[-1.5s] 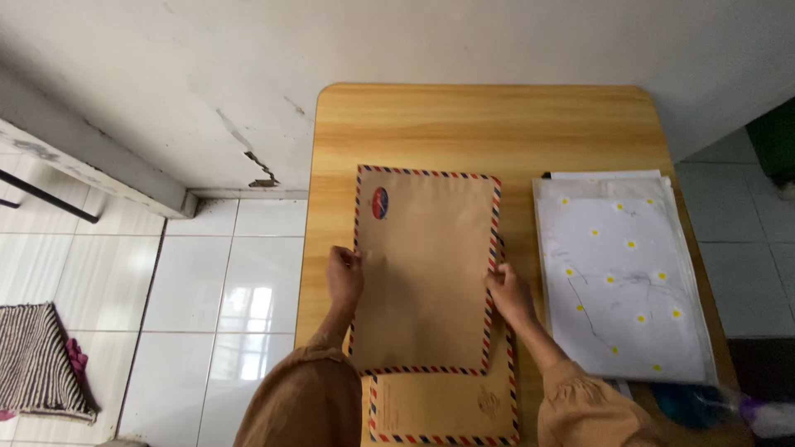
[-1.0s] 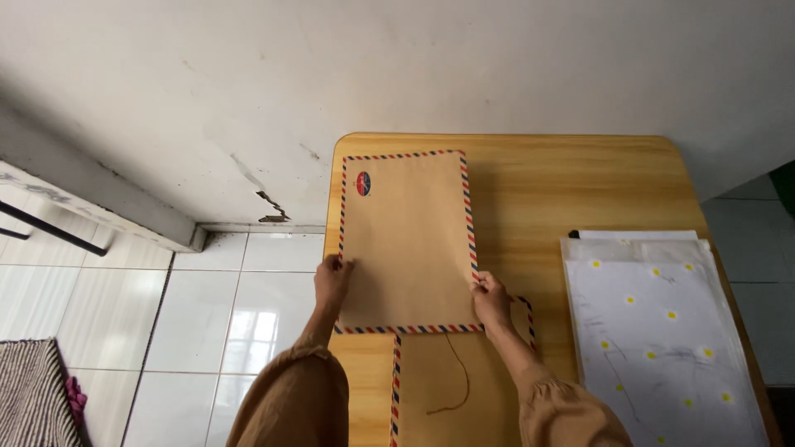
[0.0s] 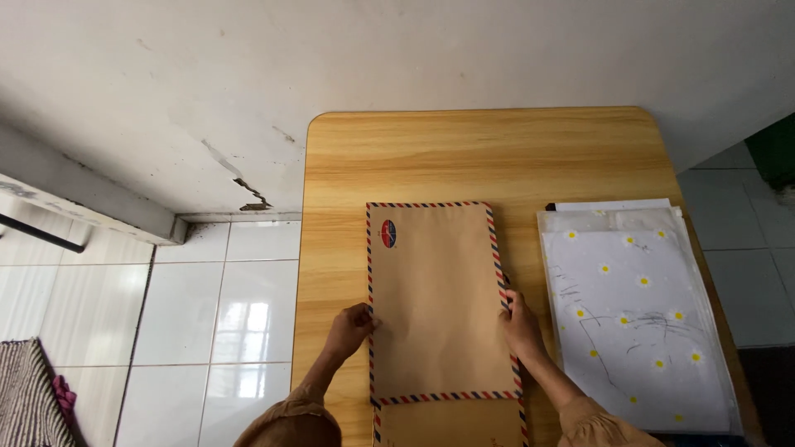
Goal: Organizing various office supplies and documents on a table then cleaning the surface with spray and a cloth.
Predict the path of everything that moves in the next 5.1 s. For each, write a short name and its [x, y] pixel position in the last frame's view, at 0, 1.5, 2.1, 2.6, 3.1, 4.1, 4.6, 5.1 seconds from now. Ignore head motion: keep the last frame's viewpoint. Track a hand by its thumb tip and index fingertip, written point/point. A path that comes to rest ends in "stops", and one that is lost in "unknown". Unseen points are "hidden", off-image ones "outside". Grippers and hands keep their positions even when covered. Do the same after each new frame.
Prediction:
brown airmail envelope with oval logo: [440, 299] [370, 198] [373, 197] [375, 201] [457, 198] [466, 194] stops
left hand: [378, 321]/[374, 319] [304, 228]/[307, 218] [308, 227]/[310, 216] [310, 237]/[308, 220] [392, 234]/[396, 217] [525, 331]/[525, 327] [626, 394]/[623, 387] [629, 392]/[630, 386]
right hand: [501, 308]/[509, 290] [442, 225]/[438, 210] [440, 229]/[443, 207] [441, 236]/[442, 215] [523, 224]/[532, 209] [565, 334]/[573, 337] [664, 439]/[673, 441] [694, 431]/[728, 408]

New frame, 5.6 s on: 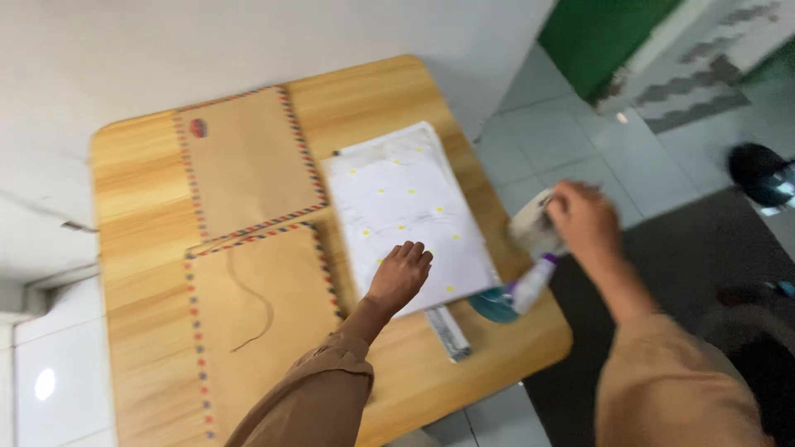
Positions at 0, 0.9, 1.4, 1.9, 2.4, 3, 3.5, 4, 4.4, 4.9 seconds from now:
grey cleaning cloth: [537, 226] [170, 151] [171, 120] [100, 156] [162, 130] [154, 135] [73, 184] [90, 199] [160, 190] [136, 331]
left hand: [426, 267]/[422, 264] [182, 256]/[174, 257] [178, 240]/[176, 233] [149, 245]/[147, 240] [145, 246]/[143, 239] [129, 252]/[127, 246] [122, 253]/[122, 247] [111, 262]/[112, 256] [107, 276]/[110, 273] [140, 335]/[140, 334]
right hand: [553, 199]/[559, 192] [197, 121]/[208, 131] [211, 154]/[211, 125] [156, 184]/[135, 163] [198, 154]/[206, 131] [193, 161]/[192, 137] [142, 198]/[117, 182] [158, 221]/[126, 204] [220, 213]/[205, 189] [206, 344]/[178, 328]

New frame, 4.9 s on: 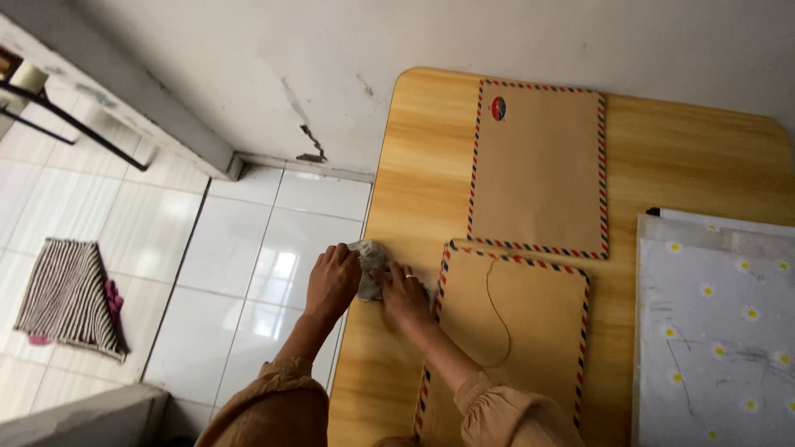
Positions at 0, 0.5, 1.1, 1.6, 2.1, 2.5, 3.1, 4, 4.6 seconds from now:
brown airmail envelope with oval logo: [539, 165] [539, 165] [544, 188] [504, 176] [449, 162] [445, 163] [445, 162] [455, 154] [455, 154]
airmail envelope with string: [507, 348] [507, 348] [507, 348] [507, 348] [507, 348] [507, 348] [507, 348] [507, 348] [492, 367]
grey cleaning cloth: [369, 268] [380, 381] [394, 377] [405, 374] stops
left hand: [354, 264]/[354, 263] [372, 309]/[367, 313] [456, 247]/[450, 243] [419, 226]/[421, 225] [366, 215]/[367, 215] [364, 212]/[362, 214] [363, 211]/[362, 211] [449, 266]/[446, 261] [438, 307]/[425, 286]
right hand: [391, 297]/[375, 269] [406, 365]/[387, 338] [568, 266]/[591, 243] [544, 255]/[569, 232] [492, 245]/[514, 219] [485, 244]/[507, 221] [485, 244]/[504, 222] [531, 267]/[537, 267] [560, 320]/[575, 323]

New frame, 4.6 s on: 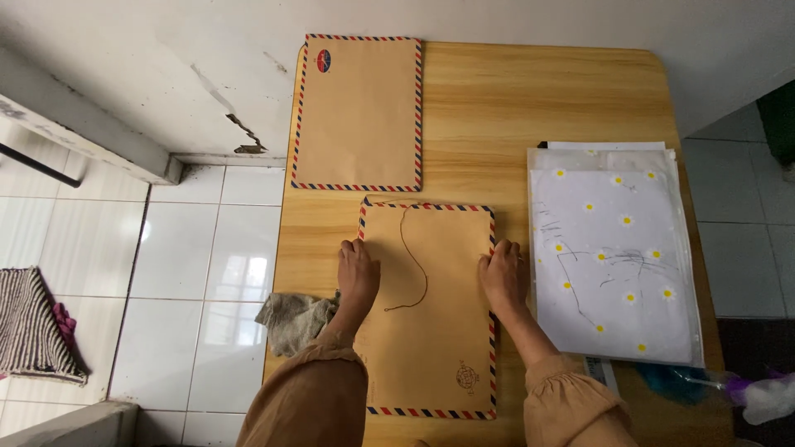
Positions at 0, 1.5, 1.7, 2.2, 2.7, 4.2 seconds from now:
airmail envelope with string: [427, 305] [366, 130] [360, 131] [360, 129] [358, 128] [356, 108]
left hand: [376, 264]/[361, 245] [301, 177]/[299, 164] [291, 176]/[294, 160] [291, 175]/[293, 155] [292, 175]/[292, 152] [325, 310]/[321, 309]
right hand: [486, 254]/[500, 254] [424, 149]/[425, 149] [422, 158]/[427, 144] [422, 161]/[427, 144] [421, 167]/[425, 143] [472, 247]/[492, 237]

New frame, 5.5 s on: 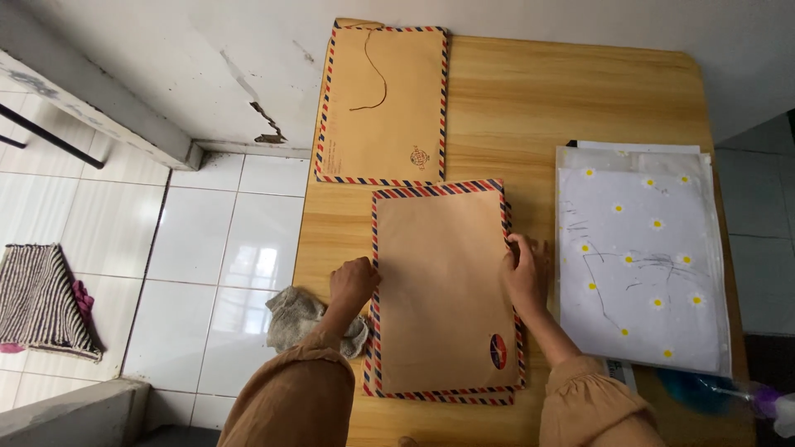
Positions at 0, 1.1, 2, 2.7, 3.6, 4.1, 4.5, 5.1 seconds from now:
brown airmail envelope with wide striped edge: [445, 286] [395, 126] [387, 116] [380, 100] [380, 100] [380, 100] [380, 100] hidden
wrinkled airmail envelope: [445, 399] [445, 399] [445, 399] [445, 399] [441, 277] [463, 241] [433, 139] [387, 102]
left hand: [377, 276]/[369, 278] [341, 170]/[336, 167] [321, 170]/[321, 166] [383, 203]/[383, 197] [373, 279]/[363, 273] [380, 254]/[367, 249] [362, 210]/[366, 210] [327, 179]/[320, 152]
right hand: [510, 254]/[513, 236] [459, 143]/[464, 134] [457, 163]/[459, 141] [446, 195]/[452, 188] [499, 264]/[512, 257] [530, 217]/[536, 204] [500, 144]/[509, 128] [453, 186]/[460, 164]

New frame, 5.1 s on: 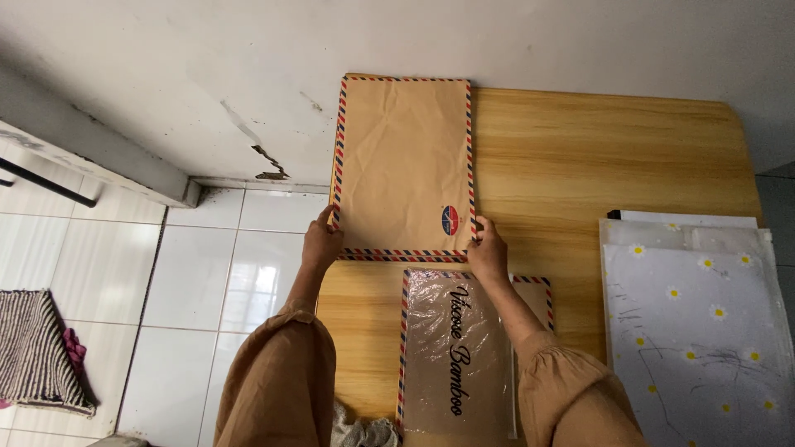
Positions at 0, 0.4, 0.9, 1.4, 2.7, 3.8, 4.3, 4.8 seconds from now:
clear plastic zip bag with lettering: [458, 351] [458, 351] [458, 351] [458, 351] [448, 329] [403, 170] [397, 162] [398, 150]
left hand: [339, 233]/[331, 204] [332, 238]/[327, 211] [378, 251]/[372, 246] [391, 313]/[386, 309] [393, 342]/[390, 342] [349, 208]/[347, 200] [352, 214]/[337, 191] [395, 296]/[391, 293]
right hand: [471, 241]/[478, 218] [465, 240]/[473, 217] [462, 247]/[473, 241] [513, 303]/[519, 288] [490, 351]/[498, 332] [445, 211]/[452, 191] [447, 215]/[445, 199] [483, 280]/[489, 268]

